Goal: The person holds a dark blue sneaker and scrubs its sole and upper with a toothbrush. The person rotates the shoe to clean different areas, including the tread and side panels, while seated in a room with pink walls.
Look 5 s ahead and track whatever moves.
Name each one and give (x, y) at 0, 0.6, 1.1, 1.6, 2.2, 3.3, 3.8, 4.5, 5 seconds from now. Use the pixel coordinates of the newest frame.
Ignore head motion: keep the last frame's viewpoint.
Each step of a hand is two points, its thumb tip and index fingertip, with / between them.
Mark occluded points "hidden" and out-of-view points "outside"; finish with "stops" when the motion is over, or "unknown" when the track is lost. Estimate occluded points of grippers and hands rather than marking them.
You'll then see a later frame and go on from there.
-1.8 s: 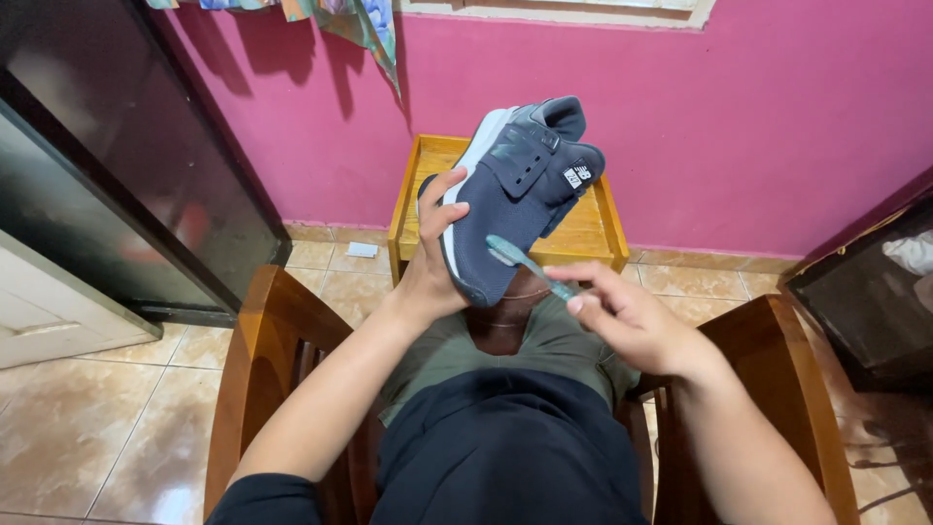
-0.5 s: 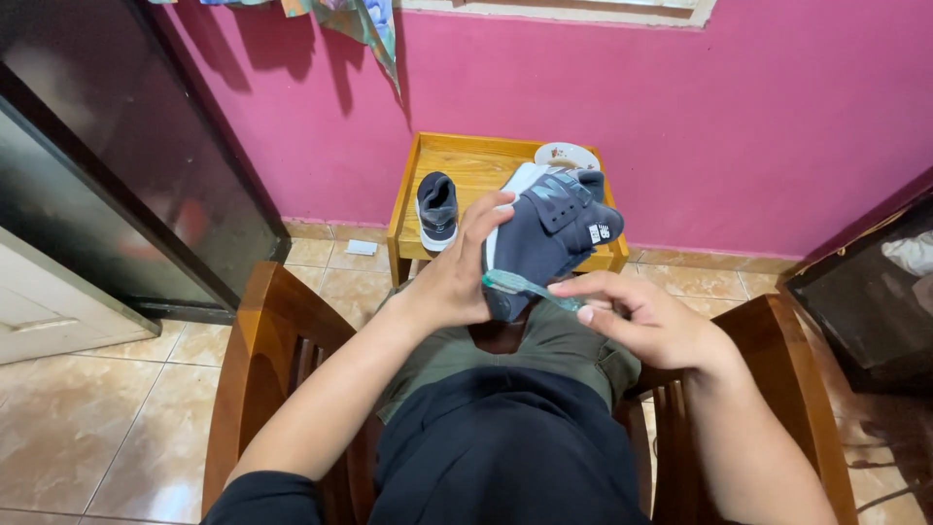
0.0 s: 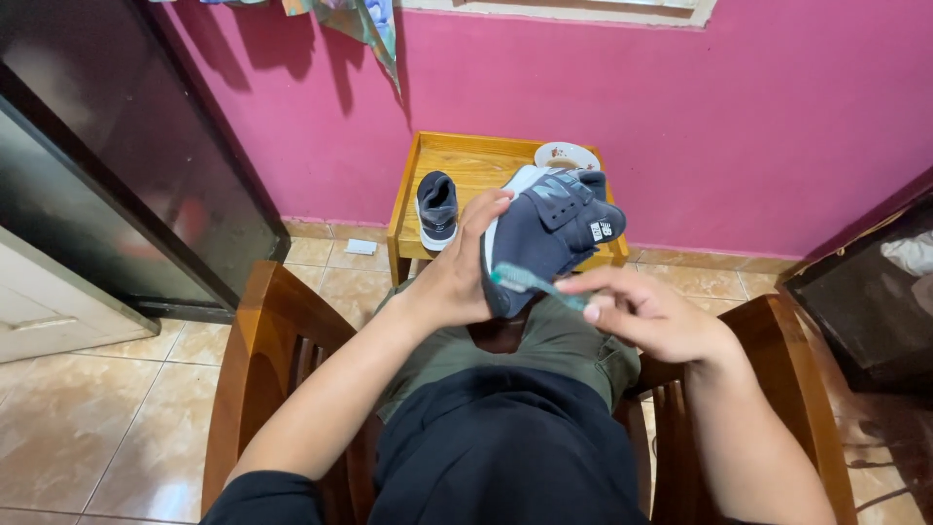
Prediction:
dark blue sneaker with white sole: (541, 233) (545, 244) (536, 232) (545, 225) (548, 213) (564, 236) (548, 220) (529, 199) (533, 196)
translucent green toothbrush: (548, 289) (553, 260) (559, 236) (577, 218) (564, 223) (616, 216) (593, 219) (568, 227) (592, 196)
left hand: (532, 289)/(509, 203) (518, 299)/(522, 207) (526, 283)/(510, 200) (496, 265)/(524, 257) (507, 254)/(535, 267) (509, 288)/(535, 327) (489, 268)/(523, 297) (502, 254)/(516, 250) (492, 247)/(512, 245)
right hand: (591, 305)/(559, 284) (600, 289)/(567, 259) (600, 267)/(571, 236) (610, 257)/(584, 224) (592, 267)/(571, 228) (646, 251)/(621, 217) (622, 249)/(597, 211) (597, 265)/(568, 218) (621, 251)/(604, 206)

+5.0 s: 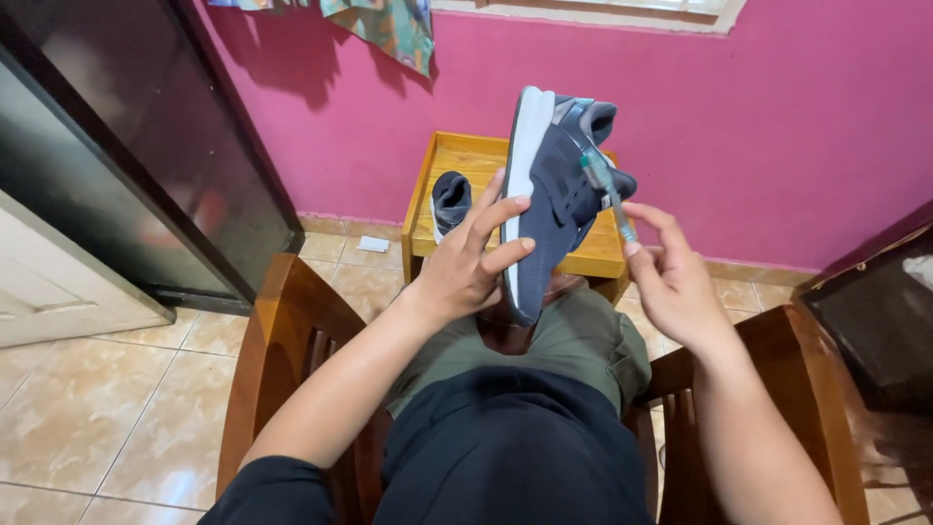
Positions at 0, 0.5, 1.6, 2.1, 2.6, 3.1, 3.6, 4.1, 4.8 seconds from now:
dark blue sneaker with white sole: (555, 197) (558, 199) (534, 182) (518, 175) (521, 188) stops
translucent green toothbrush: (612, 200) (583, 229) (595, 218) (565, 242) (570, 224) (600, 219) (596, 215) (644, 194) (570, 233)
left hand: (511, 247)/(533, 245) (538, 257)/(533, 241) (533, 243)/(497, 207) (525, 236)/(467, 179) (532, 246)/(451, 172) (513, 229)/(475, 184) (497, 223)/(475, 190) (486, 222)/(469, 189) (495, 229)/(471, 194)
right hand: (640, 255)/(625, 209) (620, 271)/(596, 235) (629, 261)/(609, 224) (605, 284)/(582, 248) (591, 266)/(581, 231) (599, 261)/(598, 234) (594, 260)/(592, 242) (634, 238)/(629, 219) (572, 282)/(575, 260)

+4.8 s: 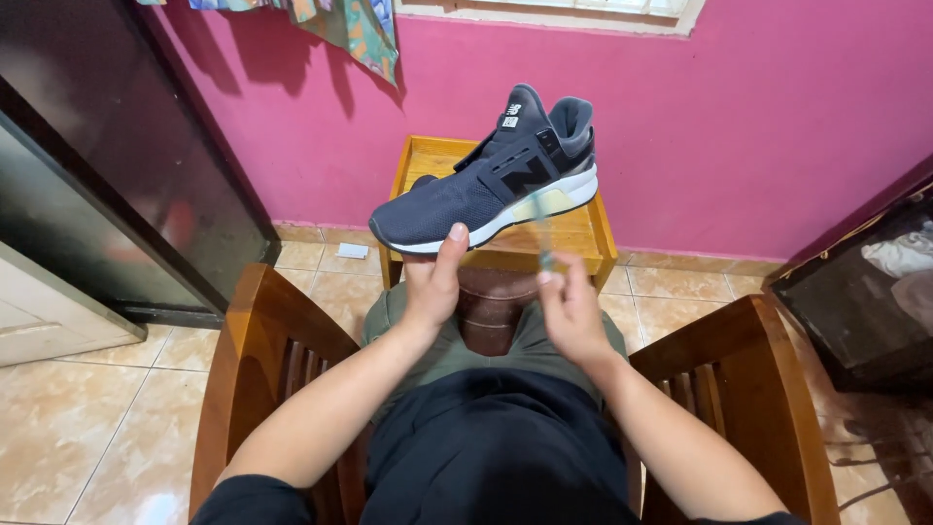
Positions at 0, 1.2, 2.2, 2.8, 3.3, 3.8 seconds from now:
dark blue sneaker with white sole: (493, 187) (504, 201) (405, 174) (428, 192) (404, 181) (428, 201)
translucent green toothbrush: (542, 233) (645, 219) (565, 233) (569, 245) (591, 230) (576, 245)
left hand: (467, 231)/(442, 198) (472, 226)/(411, 181) (456, 213)/(436, 223) (482, 234)/(450, 217) (459, 212)/(441, 208) (494, 223)/(459, 232)
right hand: (547, 281)/(549, 260) (602, 267)/(615, 226) (588, 248)/(579, 236) (603, 259)/(594, 252) (616, 245)/(607, 235) (602, 258)/(595, 252)

